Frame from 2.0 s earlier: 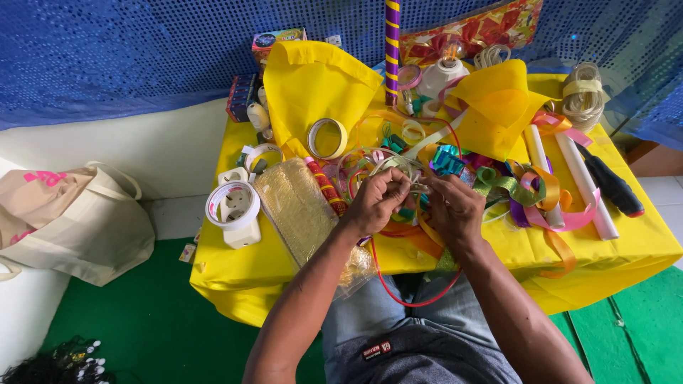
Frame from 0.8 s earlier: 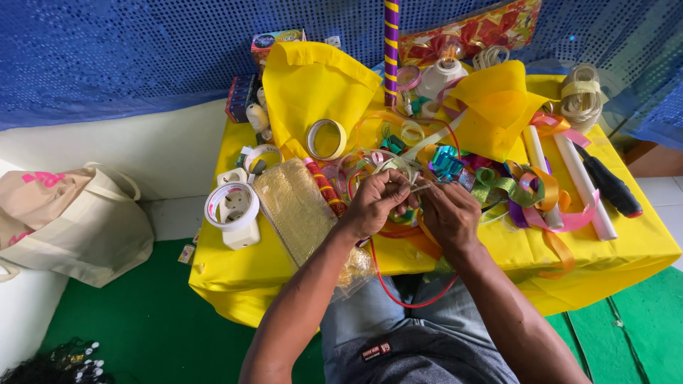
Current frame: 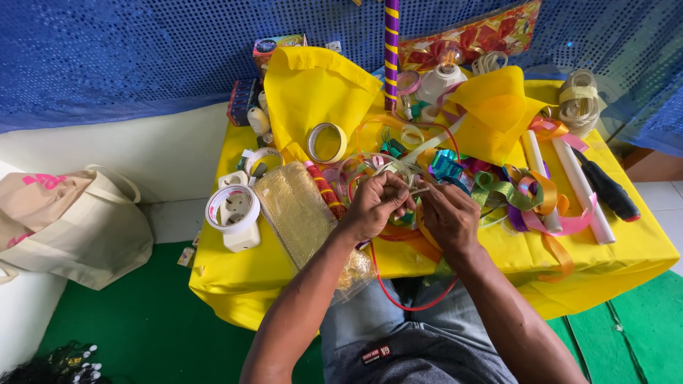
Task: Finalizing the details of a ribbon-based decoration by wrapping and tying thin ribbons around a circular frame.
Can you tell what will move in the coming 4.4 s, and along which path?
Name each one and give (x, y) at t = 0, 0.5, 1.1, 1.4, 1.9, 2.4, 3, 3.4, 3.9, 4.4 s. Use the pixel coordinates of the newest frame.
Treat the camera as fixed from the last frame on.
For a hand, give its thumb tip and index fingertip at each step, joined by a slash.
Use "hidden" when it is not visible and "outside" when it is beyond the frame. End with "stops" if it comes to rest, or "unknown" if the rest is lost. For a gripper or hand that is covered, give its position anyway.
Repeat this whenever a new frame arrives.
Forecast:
left hand: (408, 190)/(407, 194) (397, 184)/(394, 186) (408, 191)/(406, 195) (409, 191)/(408, 195) (407, 189)/(406, 193) (398, 186)/(397, 192) (408, 187)/(408, 186) (420, 196)/(421, 179) (417, 200)/(415, 194) (409, 187)/(413, 187)
right hand: (425, 190)/(417, 185) (432, 184)/(426, 179) (424, 191)/(418, 191) (423, 193)/(417, 192) (426, 193)/(418, 191) (431, 185)/(424, 181) (436, 183)/(431, 186) (435, 187)/(430, 186) (435, 184)/(433, 192) (425, 187)/(425, 192)

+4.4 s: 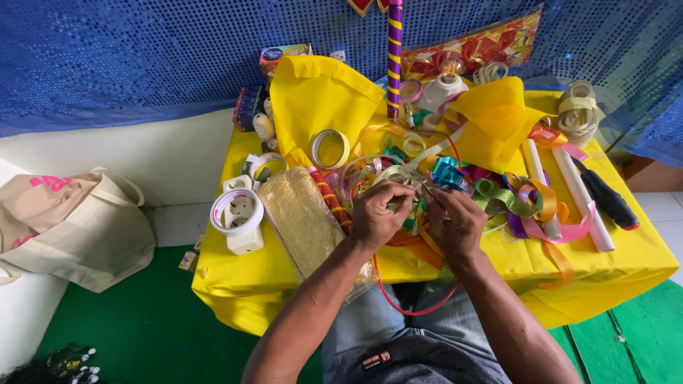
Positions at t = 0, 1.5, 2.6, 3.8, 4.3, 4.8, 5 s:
small metal cutter blade: (422, 186) (417, 189) (416, 188) (435, 181) (433, 180) (432, 183) (430, 185)
left hand: (411, 192)/(415, 192) (408, 190)/(410, 192) (410, 193)/(406, 189) (415, 199)/(416, 196) (420, 203)/(419, 198) stops
right hand: (427, 193)/(427, 198) (422, 197)/(419, 198) (422, 196)/(419, 195) (440, 187)/(432, 189) (436, 191)/(431, 202) stops

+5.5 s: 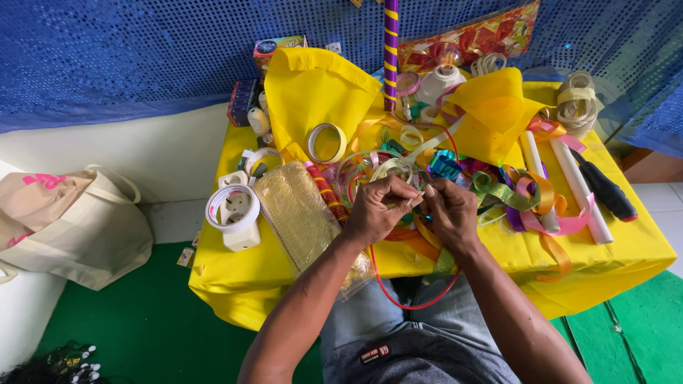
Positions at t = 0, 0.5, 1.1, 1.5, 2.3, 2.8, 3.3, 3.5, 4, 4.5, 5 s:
small metal cutter blade: (426, 178) (432, 175) (415, 182) stops
left hand: (419, 198)/(416, 195) (412, 191)/(407, 189) (408, 186)/(406, 185) (416, 193)/(408, 187) (409, 186)/(407, 185) (411, 187)/(408, 186) (411, 188)/(408, 187) (413, 190)/(409, 187) (415, 190)/(410, 185) (416, 191)/(412, 192) (412, 190)/(411, 192)
right hand: (427, 187)/(421, 200) (436, 182)/(431, 191) (423, 190)/(419, 193) (424, 189)/(418, 191) (422, 188)/(416, 184) (420, 187)/(416, 184) (421, 188)/(416, 184) (420, 187)/(416, 183) (423, 186)/(422, 182) (421, 187)/(420, 184) (421, 190)/(418, 186)

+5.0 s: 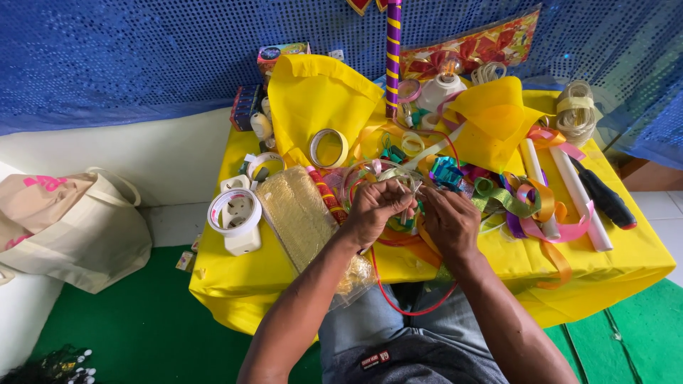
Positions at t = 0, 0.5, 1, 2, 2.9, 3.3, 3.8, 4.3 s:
small metal cutter blade: (415, 186) (417, 183) (421, 182) (418, 188) (418, 190) (416, 189) (423, 178) (427, 177)
left hand: (414, 196)/(413, 198) (407, 194)/(406, 196) (408, 193)/(404, 191) (411, 196)/(409, 192) (414, 197)/(414, 194) (405, 192)/(404, 190) (404, 186)/(398, 182) (402, 184)/(398, 184)
right hand: (422, 196)/(420, 191) (429, 193)/(421, 187) (428, 192)/(423, 188) (423, 194)/(419, 190) (425, 196)/(419, 193) (423, 195)/(417, 192) (428, 191)/(426, 190) (434, 181)/(430, 187)

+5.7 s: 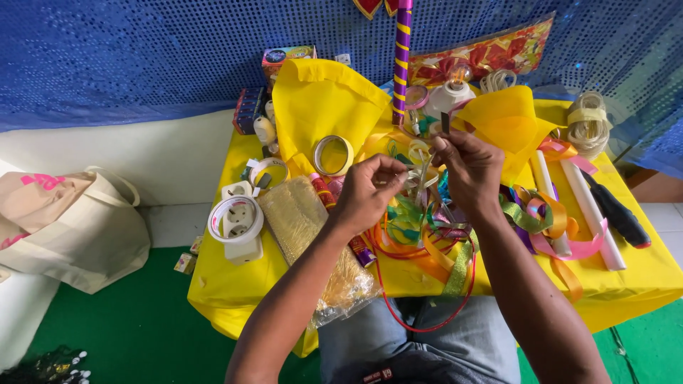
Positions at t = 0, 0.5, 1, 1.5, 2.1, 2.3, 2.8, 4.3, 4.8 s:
translucent whitish wire: (417, 173) (419, 169) (429, 157) (399, 175) (399, 160) (400, 155) (403, 159) stops
small metal cutter blade: (445, 123) (455, 112) (451, 109) (427, 143) (414, 143) (422, 131) (417, 147) (412, 158) (407, 155)
left hand: (406, 177)/(405, 172) (412, 162)/(405, 151) (436, 163)/(427, 154) (402, 148)/(399, 145) (397, 147)/(396, 147) (399, 146)/(397, 145) (402, 149)/(400, 148) (401, 152)/(397, 155) (393, 147)/(392, 150)
right hand: (435, 139)/(433, 138) (445, 130)/(440, 128) (440, 124)/(434, 122) (424, 151)/(424, 156) (415, 151)/(414, 154) (421, 149)/(413, 143) (427, 156)/(412, 162) (421, 165)/(412, 176) (414, 164)/(406, 177)

